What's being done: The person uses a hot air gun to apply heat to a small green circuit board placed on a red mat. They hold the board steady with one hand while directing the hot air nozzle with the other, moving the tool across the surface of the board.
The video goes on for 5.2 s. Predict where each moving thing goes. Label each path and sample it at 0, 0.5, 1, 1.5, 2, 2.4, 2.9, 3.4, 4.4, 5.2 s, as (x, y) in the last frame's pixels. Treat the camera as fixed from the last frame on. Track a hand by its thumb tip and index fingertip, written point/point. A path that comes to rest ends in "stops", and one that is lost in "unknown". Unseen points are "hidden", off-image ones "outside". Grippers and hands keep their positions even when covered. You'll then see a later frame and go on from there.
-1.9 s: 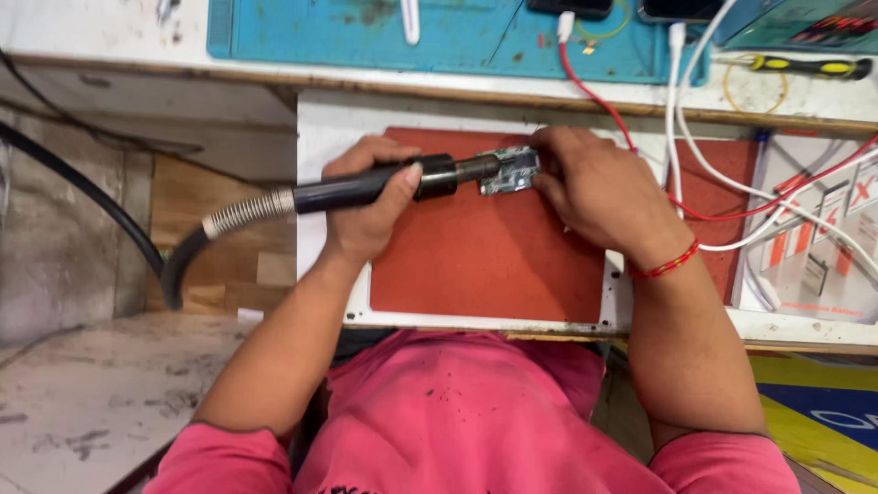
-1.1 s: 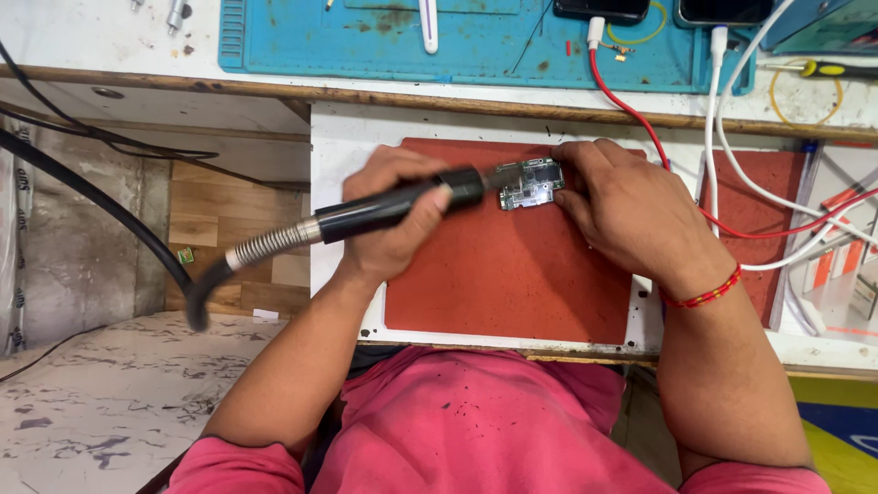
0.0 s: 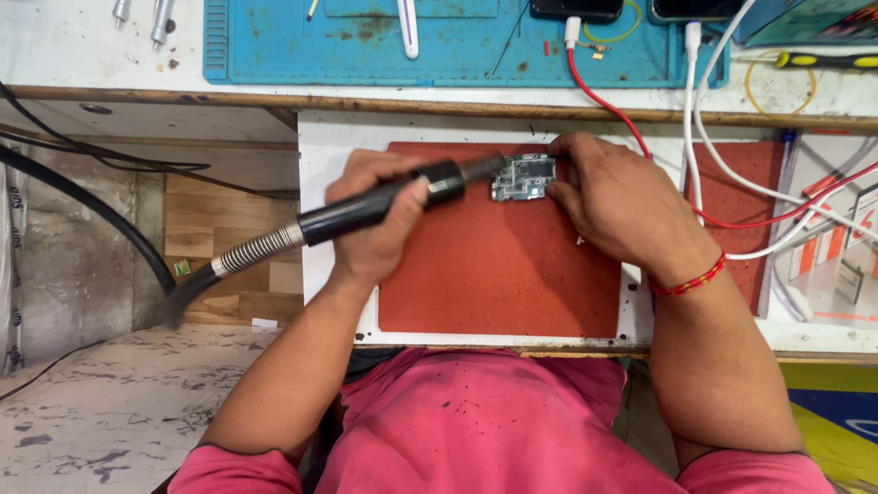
black hot air gun: (381, 203) (375, 202) (374, 201) (379, 199) (380, 200) (396, 215) (385, 201) (377, 198) (372, 200) (379, 202)
left hand: (423, 185)/(416, 169) (415, 182)/(408, 166) (416, 182)/(409, 167) (421, 183)/(409, 161) (420, 181)/(410, 165) (442, 203)/(432, 182) (427, 184)/(419, 166) (416, 178)/(409, 162) (410, 179)/(408, 163) (421, 182)/(412, 161)
right hand: (553, 185)/(561, 148) (563, 183)/(573, 149) (560, 180)/(551, 149) (551, 188)/(554, 152) (541, 192)/(545, 156) (543, 192)/(543, 154) (542, 192)/(544, 154) (545, 187)/(552, 153) (539, 192)/(536, 152) (546, 187)/(538, 149)

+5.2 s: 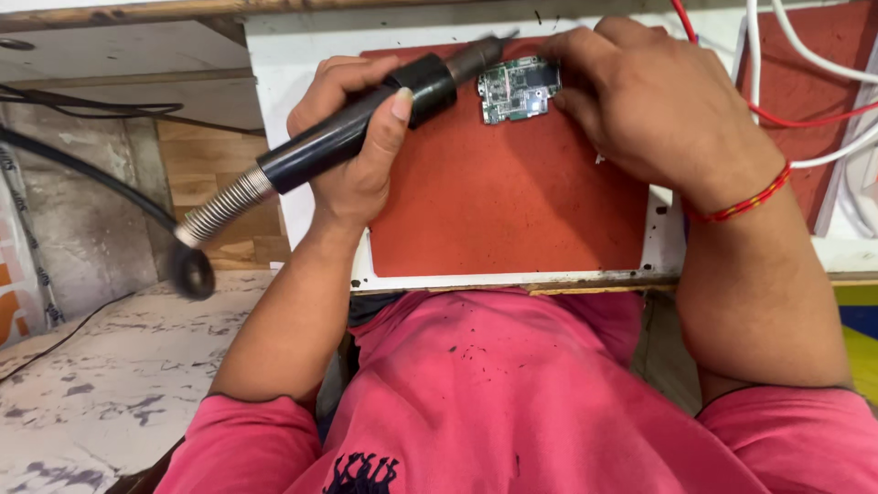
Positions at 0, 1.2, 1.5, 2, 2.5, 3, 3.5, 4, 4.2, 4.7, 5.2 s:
black hot air gun: (357, 128) (372, 118) (376, 117) (381, 122) (388, 132) (381, 134) (379, 133) (365, 118) (373, 130) (358, 118) (356, 115)
small green circuit board: (519, 89) (532, 83) (534, 87) (533, 83) (532, 82) (529, 77) (536, 76) (540, 73) (535, 75) (542, 77) (543, 81)
left hand: (405, 99)/(393, 73) (420, 96)/(412, 73) (435, 105)/(424, 84) (441, 115)/(430, 92) (443, 119)/(432, 93) (428, 114)/(417, 91) (423, 101)/(417, 86) (412, 92)/(406, 76) (415, 98)/(408, 81) (408, 95)/(403, 80) (409, 94)/(405, 78)
right hand: (559, 99)/(549, 50) (569, 92)/(562, 44) (573, 95)/(567, 47) (573, 92)/(571, 41) (574, 90)/(571, 39) (571, 97)/(559, 43) stops

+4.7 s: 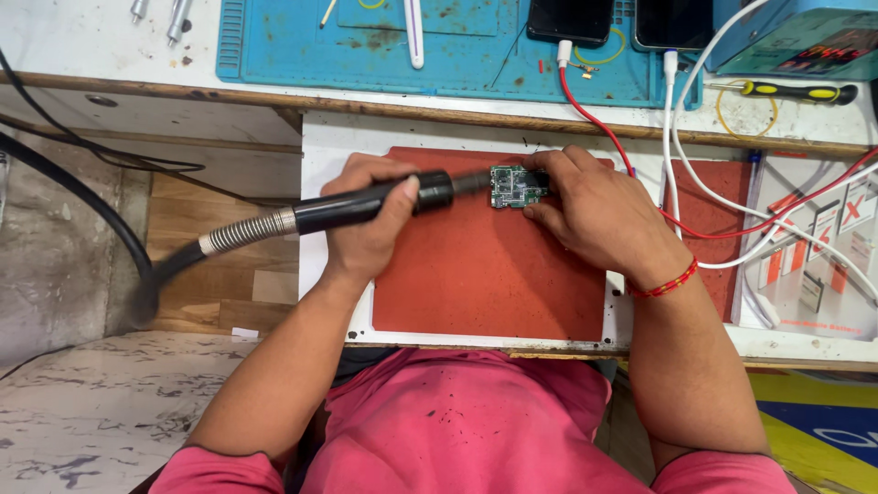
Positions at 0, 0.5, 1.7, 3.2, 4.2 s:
black hot air gun: (373, 203) (371, 201) (393, 220) (388, 206) (383, 203)
small green circuit board: (519, 187) (519, 189) (501, 193) stops
left hand: (417, 190)/(412, 178) (417, 189)/(414, 177) (437, 213)/(431, 193) (432, 196)/(425, 177) (429, 198)/(422, 181)

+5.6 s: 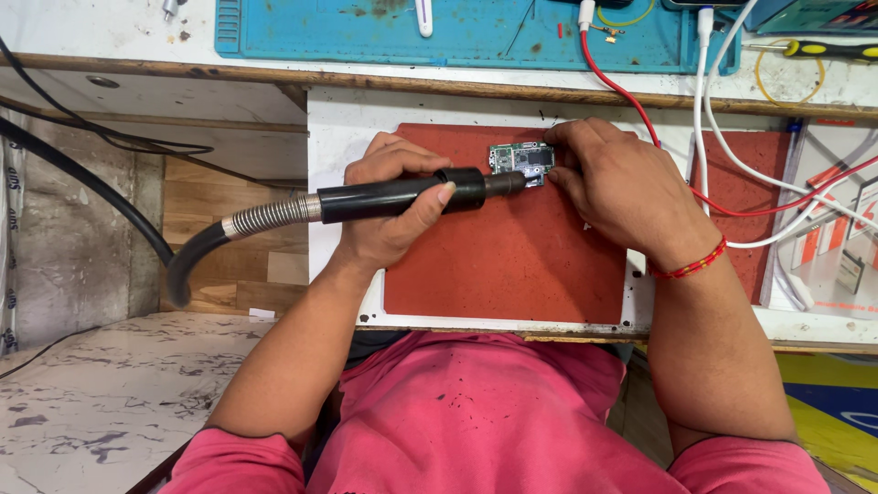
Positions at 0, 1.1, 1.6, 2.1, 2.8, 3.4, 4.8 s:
black hot air gun: (401, 196) (390, 185) (392, 188) (395, 201) (374, 203) (366, 197) (362, 198)
small green circuit board: (521, 163) (528, 162) (528, 163) (535, 158) (538, 170) (533, 168) (516, 162)
left hand: (452, 195)/(444, 173) (440, 171)/(430, 152) (442, 178)/(434, 158) (437, 181)/(431, 170) (413, 186)/(416, 175) (411, 184)/(409, 169) (406, 184)/(401, 168)
right hand: (555, 173)/(556, 137) (560, 172)/(564, 139) (564, 173)/(568, 140) (551, 186)/(553, 129) (554, 194)/(540, 145) (550, 192)/(537, 143) (531, 188)/(522, 140)

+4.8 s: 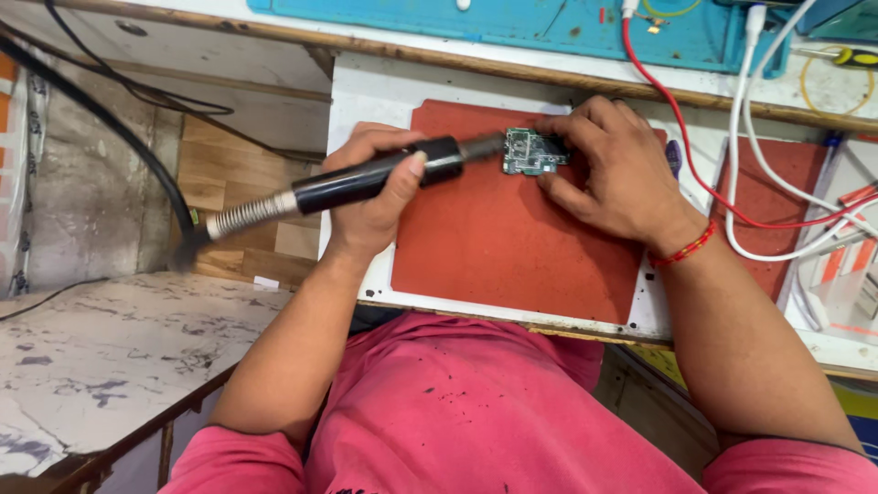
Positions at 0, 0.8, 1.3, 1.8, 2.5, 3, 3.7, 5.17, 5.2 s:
black hot air gun: (376, 177) (373, 182) (371, 177) (383, 174) (391, 183) (393, 186) (394, 194) (393, 181) (393, 181)
small green circuit board: (535, 151) (530, 161) (532, 155) (533, 156) (519, 160) stops
left hand: (421, 166)/(417, 150) (424, 170)/(419, 155) (423, 171)/(418, 153) (435, 172)/(425, 147) (437, 171)/(427, 142) (438, 174)/(432, 148) (444, 182)/(437, 156) (443, 174)/(438, 148) (443, 173)/(438, 148)
right hand: (548, 179)/(543, 130) (554, 183)/(537, 137) (557, 173)/(558, 125) (566, 167)/(557, 131) (553, 170)/(555, 137) stops

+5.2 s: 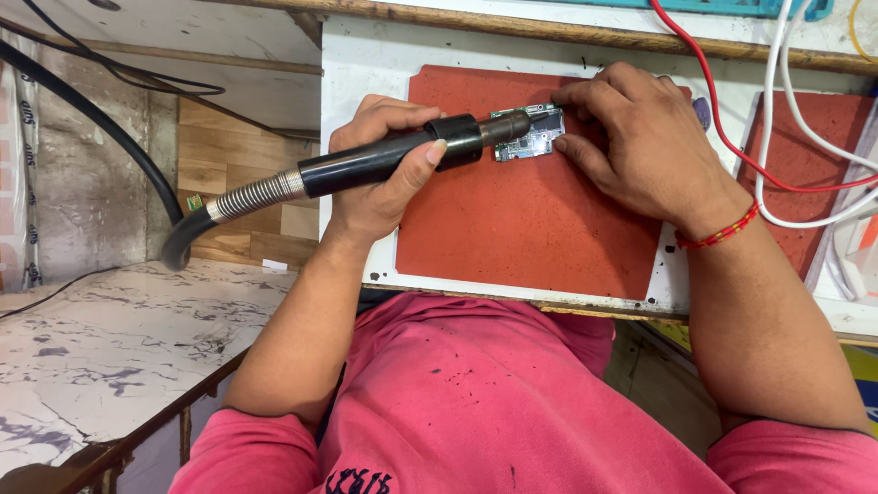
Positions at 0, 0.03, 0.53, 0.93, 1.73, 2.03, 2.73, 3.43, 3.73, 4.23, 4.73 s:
black hot air gun: (390, 158) (390, 158) (391, 161) (390, 162) (396, 163) (382, 149) (402, 171) (401, 172) (398, 167) stops
left hand: (443, 148)/(437, 120) (442, 147)/(436, 119) (445, 156)/(438, 131) (438, 150)/(434, 129) (446, 155)/(438, 127) (433, 144)/(425, 119) (454, 162)/(445, 133) (454, 163)/(443, 131) (448, 153)/(437, 126) stops

